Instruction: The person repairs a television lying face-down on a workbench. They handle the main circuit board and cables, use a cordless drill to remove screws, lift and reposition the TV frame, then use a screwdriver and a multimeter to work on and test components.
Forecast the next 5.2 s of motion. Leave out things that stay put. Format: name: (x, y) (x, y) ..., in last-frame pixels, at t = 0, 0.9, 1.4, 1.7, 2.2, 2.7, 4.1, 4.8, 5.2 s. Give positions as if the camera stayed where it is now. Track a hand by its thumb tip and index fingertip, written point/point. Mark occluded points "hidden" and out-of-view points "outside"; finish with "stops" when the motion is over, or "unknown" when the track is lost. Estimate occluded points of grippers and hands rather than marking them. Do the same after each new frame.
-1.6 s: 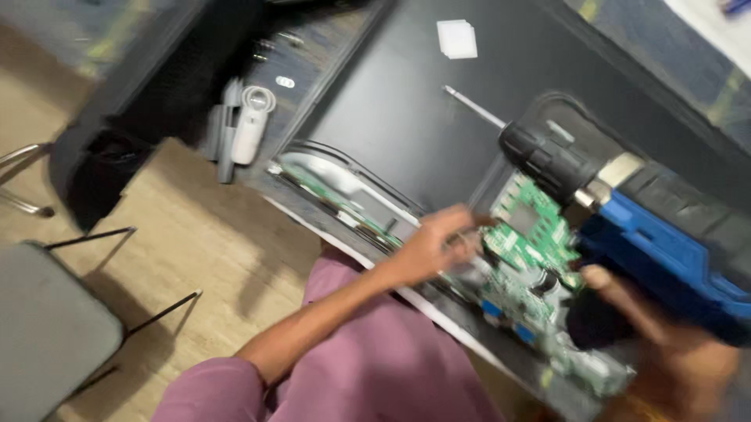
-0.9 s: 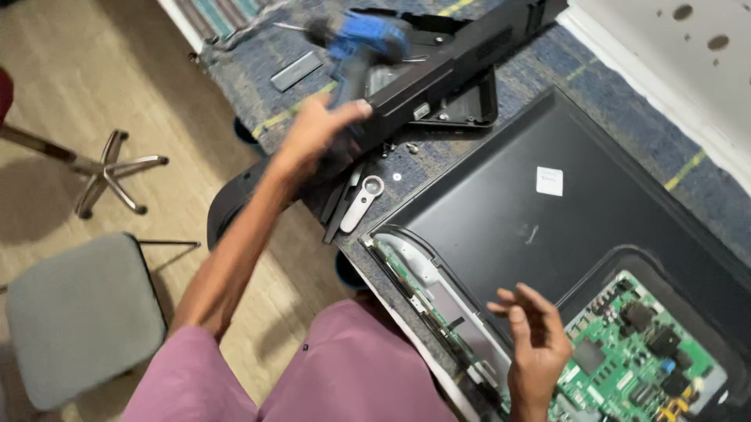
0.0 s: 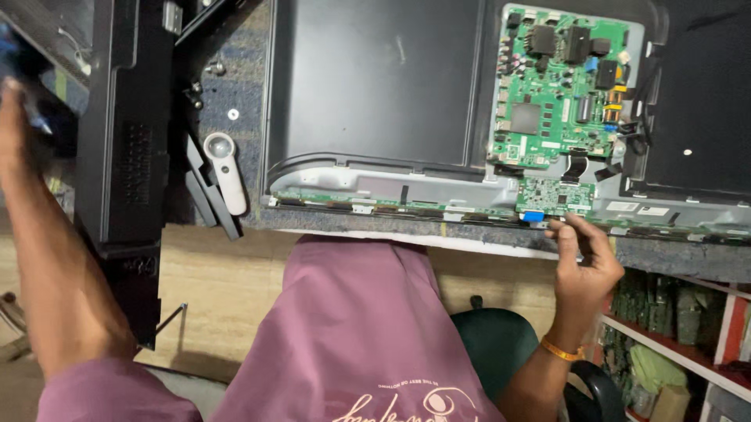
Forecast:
blue and black cordless drill: (29, 94) (43, 126) (43, 126) (43, 126) (43, 126) (43, 126) hidden hidden hidden
small black tape strip: (404, 193) (404, 193) (404, 193) (404, 193) (404, 193) (405, 190) hidden (426, 144) hidden
left hand: (51, 80)/(44, 77) (383, 218)/(382, 203) (410, 223)/(402, 203) (415, 212)/(408, 196) (406, 202)/(409, 196) (410, 197)/(401, 198) (400, 205)/(393, 186) (396, 200)/(390, 184) (438, 237)/(441, 228)
right hand: (564, 227)/(567, 215) (408, 210)/(416, 196) (416, 217)/(420, 201) (424, 211)/(424, 197) (423, 203)/(412, 195) (446, 193)/(438, 182) (409, 186)/(403, 184) (417, 130)/(417, 132) (445, 231)/(443, 225)

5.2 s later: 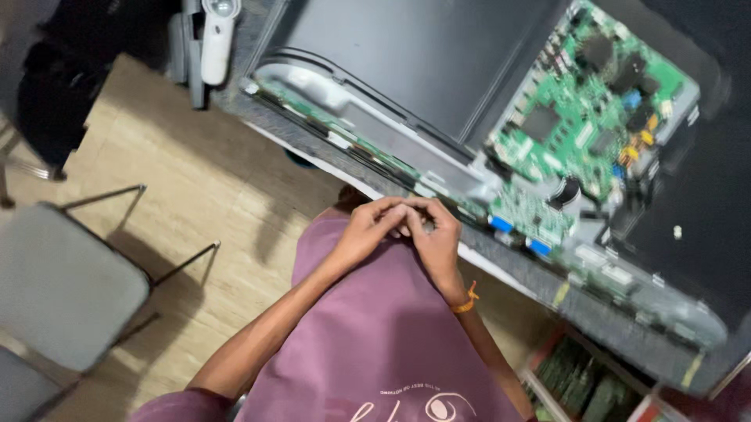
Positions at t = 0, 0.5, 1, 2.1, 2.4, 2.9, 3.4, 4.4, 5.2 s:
small black tape strip: hidden hidden (628, 294) (628, 294) (628, 294) (628, 294) (628, 294) (628, 294) outside
left hand: (399, 211)/(407, 206) (417, 230)/(421, 231) (442, 228)/(448, 230) (552, 288)/(556, 280) (565, 289)/(597, 270) (577, 290)/(586, 277) (577, 290)/(589, 278) (578, 293)/(596, 277) (584, 295)/(599, 276)
right hand: (408, 207)/(409, 200) (431, 253)/(435, 239) (502, 271)/(508, 260) (610, 293)/(621, 287) (616, 301)/(626, 291) (605, 294)/(624, 293) (601, 285)/(608, 287) (608, 286)/(613, 291) (720, 279)/(712, 283)

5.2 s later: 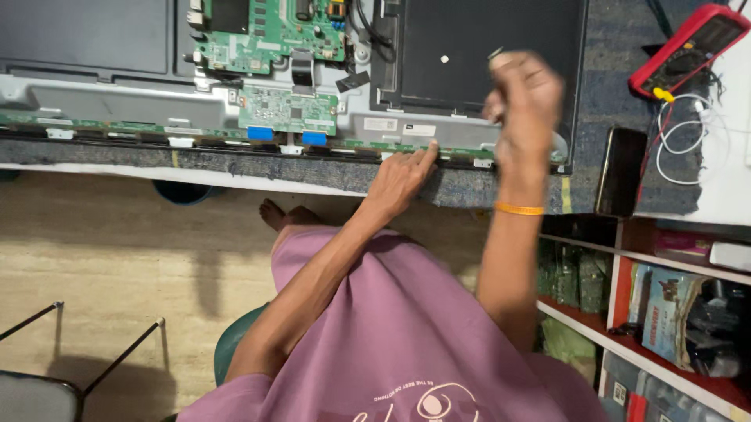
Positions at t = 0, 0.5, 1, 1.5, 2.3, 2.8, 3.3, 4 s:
left hand: (432, 168)/(432, 141) (371, 178)/(388, 176) (367, 181)/(378, 160) (378, 193)/(389, 192) (325, 197)/(335, 201) (314, 197)/(323, 199) (333, 183)/(333, 176) (394, 152)/(382, 139)
right hand: (489, 71)/(488, 80) (375, 202)/(378, 195) (377, 200)/(377, 178) (421, 197)/(415, 191) (458, 258)/(457, 265) (533, 254)/(542, 244) (474, 238)/(474, 233) (479, 160)/(491, 149)

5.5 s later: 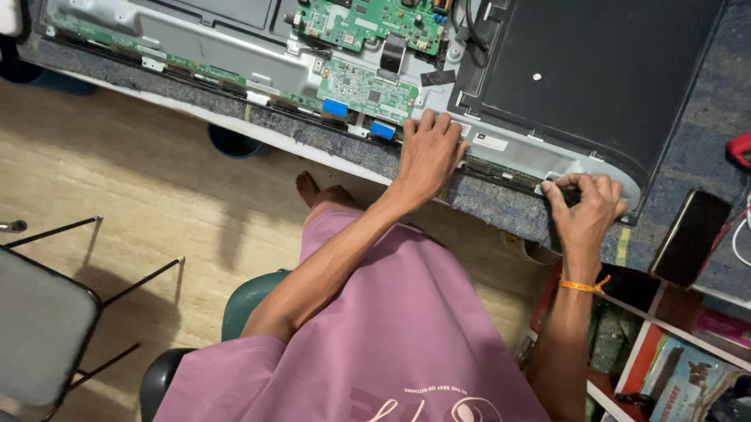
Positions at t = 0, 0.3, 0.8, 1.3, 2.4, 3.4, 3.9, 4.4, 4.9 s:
left hand: (466, 146)/(456, 136) (462, 142)/(452, 136) (456, 157)/(450, 145) (436, 166)/(452, 146) (369, 133)/(360, 118) (373, 122)/(364, 120) stops
right hand: (544, 186)/(560, 190) (546, 187)/(560, 189) (549, 191)/(559, 184) (538, 194)/(552, 184) (397, 143)/(411, 129) stops

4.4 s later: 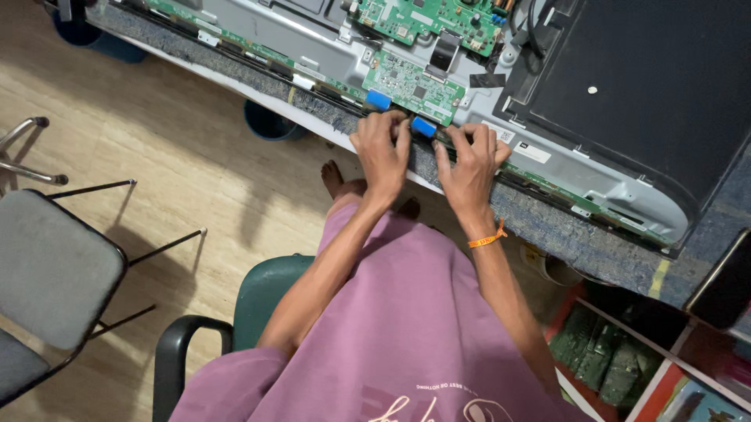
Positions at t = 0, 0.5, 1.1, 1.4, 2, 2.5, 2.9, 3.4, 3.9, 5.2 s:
white ribbon cable with blue tab: (424, 127) (424, 126) (428, 122) (430, 118) (425, 127) (423, 128) (422, 129) (422, 130) (423, 129) (414, 146)
left hand: (408, 123)/(403, 118) (408, 118)/(401, 117) (412, 120)/(403, 119) (415, 115)/(404, 116) (410, 115)/(406, 116) (397, 125)/(411, 108) (405, 122)/(406, 110) (404, 131)/(400, 116) (410, 128)/(405, 116) (390, 122)/(394, 119)
right hand: (434, 146)/(447, 129) (433, 147)/(446, 129) (434, 147)/(446, 130) (440, 144)/(448, 128) (438, 143)/(447, 130) (437, 143)/(446, 132) (437, 144)/(445, 132) (436, 144)/(442, 135) (438, 143)/(444, 134) (435, 158)/(440, 144)

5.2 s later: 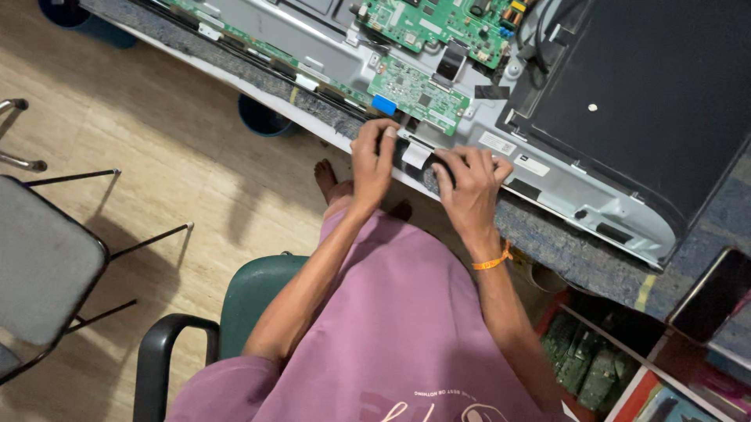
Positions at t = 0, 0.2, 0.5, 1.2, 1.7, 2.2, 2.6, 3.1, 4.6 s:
white ribbon cable with blue tab: (415, 155) (413, 160) (414, 157) (422, 147) (424, 143) stops
left hand: (392, 129)/(395, 126) (367, 136)/(371, 133) (324, 134)/(324, 129) (356, 123)/(355, 85) (365, 119)/(367, 93) (276, 73)/(274, 44) (219, 39)/(210, 8) (226, 19)/(214, 11) (320, 101)/(333, 70)
right hand: (435, 168)/(441, 154) (437, 181)/(442, 165) (440, 179)/(446, 162) (435, 158)/(441, 141) (396, 144)/(408, 131) (327, 117)/(339, 95) (319, 91)/(329, 75) (325, 73)/(343, 79) (332, 116)/(338, 96)

